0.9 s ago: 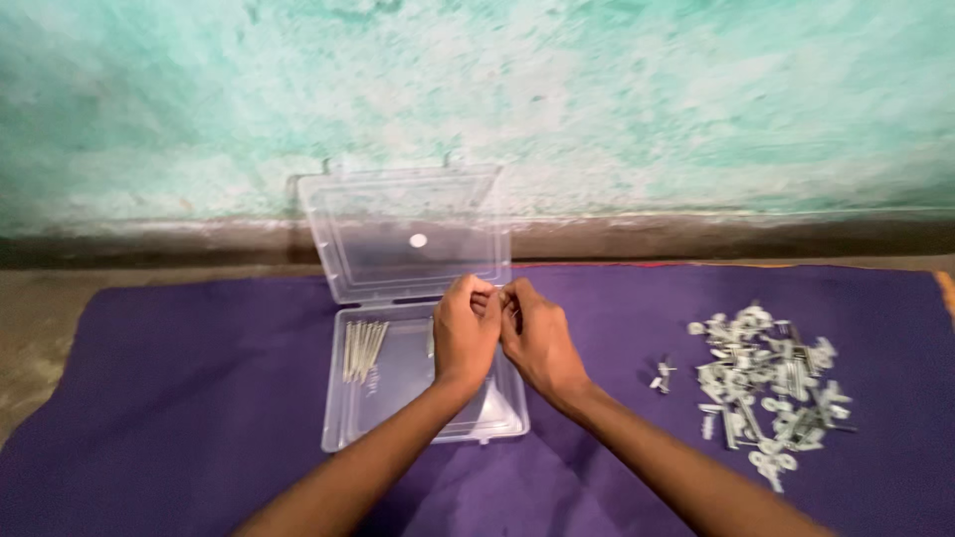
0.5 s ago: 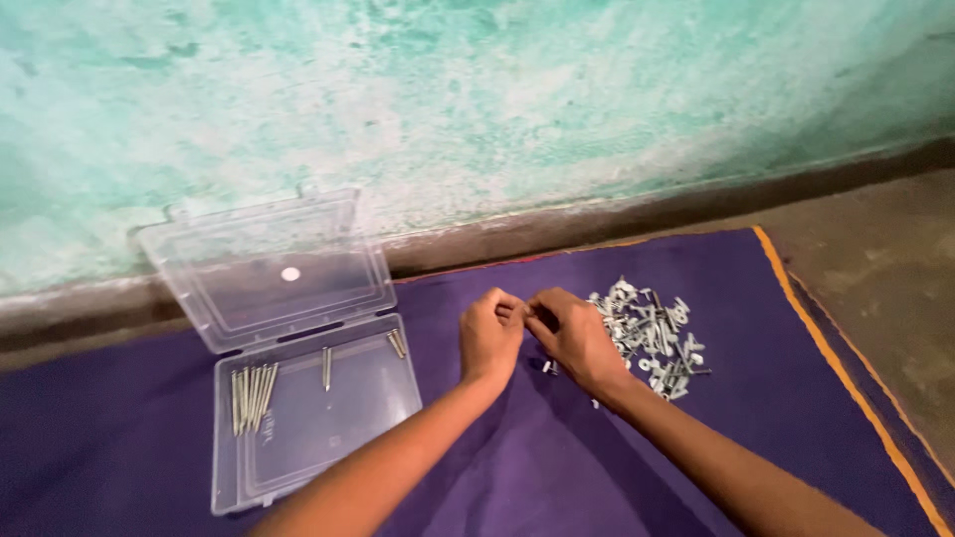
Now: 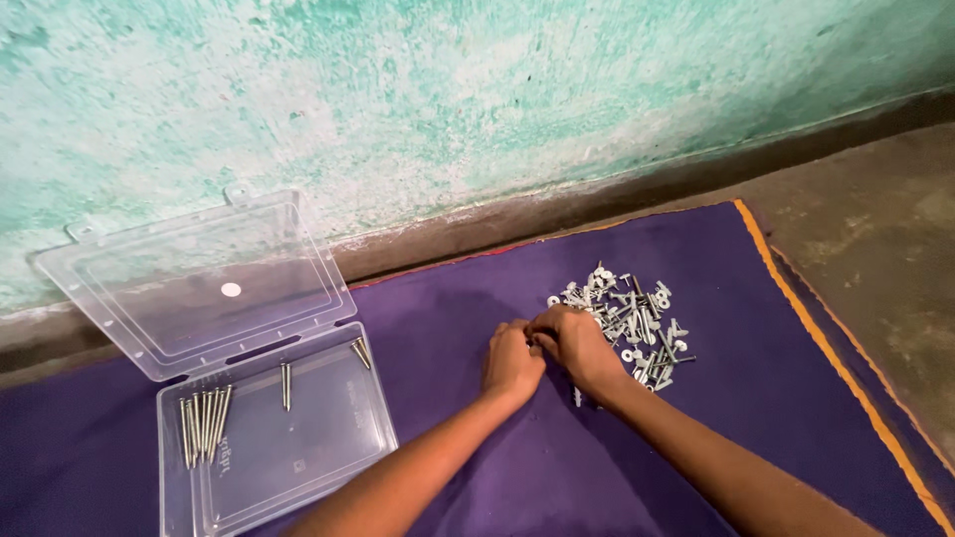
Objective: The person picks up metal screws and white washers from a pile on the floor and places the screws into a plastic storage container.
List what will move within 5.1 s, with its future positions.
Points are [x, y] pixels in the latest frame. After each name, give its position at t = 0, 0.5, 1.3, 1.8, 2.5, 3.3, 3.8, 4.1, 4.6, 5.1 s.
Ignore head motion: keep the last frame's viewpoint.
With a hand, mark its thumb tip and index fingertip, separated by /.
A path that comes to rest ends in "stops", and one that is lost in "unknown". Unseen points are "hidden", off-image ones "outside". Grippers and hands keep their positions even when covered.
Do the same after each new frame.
long metal screw: [514, 354] [531, 344] [521, 341] [366, 361] [270, 407] [264, 400] [252, 398] [256, 396] [251, 397] hidden
left hand: [534, 347]/[531, 331] [528, 359]/[520, 314] [496, 357]/[493, 340] [364, 381]/[369, 364] [273, 429]/[274, 412] [266, 430]/[268, 411] [263, 421]/[230, 403] [259, 413]/[235, 392] [257, 414]/[238, 388] [252, 384]/[247, 366]
right hand: [537, 337]/[532, 327] [539, 354]/[534, 339] [535, 353]/[540, 341] [380, 378]/[389, 369] [279, 420]/[288, 417] [276, 409]/[282, 399] [265, 414]/[274, 403] [266, 404]/[274, 390] [263, 396]/[271, 386] [264, 367]/[268, 360]

